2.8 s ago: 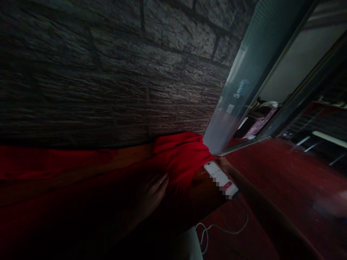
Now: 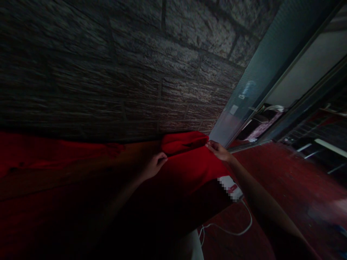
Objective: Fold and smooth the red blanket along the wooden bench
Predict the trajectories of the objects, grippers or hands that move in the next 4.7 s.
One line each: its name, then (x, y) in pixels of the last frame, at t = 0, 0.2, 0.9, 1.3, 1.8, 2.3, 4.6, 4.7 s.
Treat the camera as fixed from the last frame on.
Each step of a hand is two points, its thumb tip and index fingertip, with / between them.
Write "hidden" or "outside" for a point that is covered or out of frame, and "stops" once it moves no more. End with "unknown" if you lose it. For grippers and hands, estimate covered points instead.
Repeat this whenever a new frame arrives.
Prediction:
right hand: (205, 146)/(206, 150) (202, 149)/(205, 152) (193, 157)/(191, 152) (184, 158)/(181, 151) (192, 157)/(190, 152) (186, 158)/(186, 154) (204, 148)/(206, 151) (204, 149)/(204, 151)

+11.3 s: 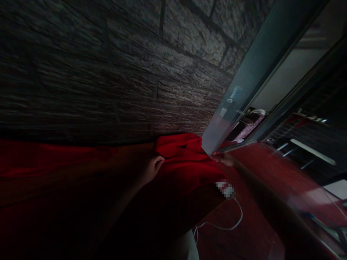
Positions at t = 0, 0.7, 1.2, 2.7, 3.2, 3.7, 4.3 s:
right hand: (211, 158)/(211, 160) (206, 161)/(207, 161) (209, 151)/(210, 153) (203, 155)/(202, 156) (207, 144)/(211, 151) (203, 148)/(205, 153) (195, 145)/(201, 151)

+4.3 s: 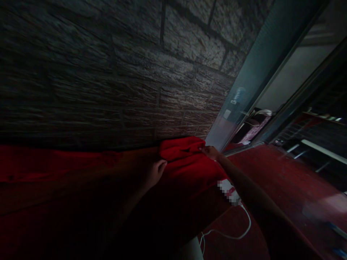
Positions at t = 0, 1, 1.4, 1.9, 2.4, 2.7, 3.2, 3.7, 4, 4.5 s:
right hand: (199, 149)/(205, 154) (209, 158)/(207, 157) (210, 159)/(209, 158) (210, 161)/(209, 159) (212, 153)/(213, 156) (213, 149)/(215, 153) (208, 154)/(206, 155) (205, 154)/(204, 154) (204, 154)/(205, 156) (201, 157)/(201, 157)

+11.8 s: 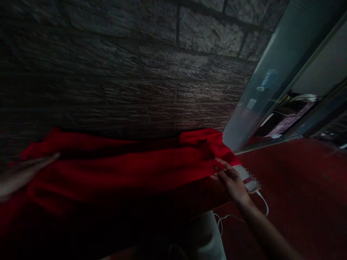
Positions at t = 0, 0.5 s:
red blanket: (133, 172) (131, 188)
right hand: (216, 168)/(215, 158) (199, 192)/(195, 179)

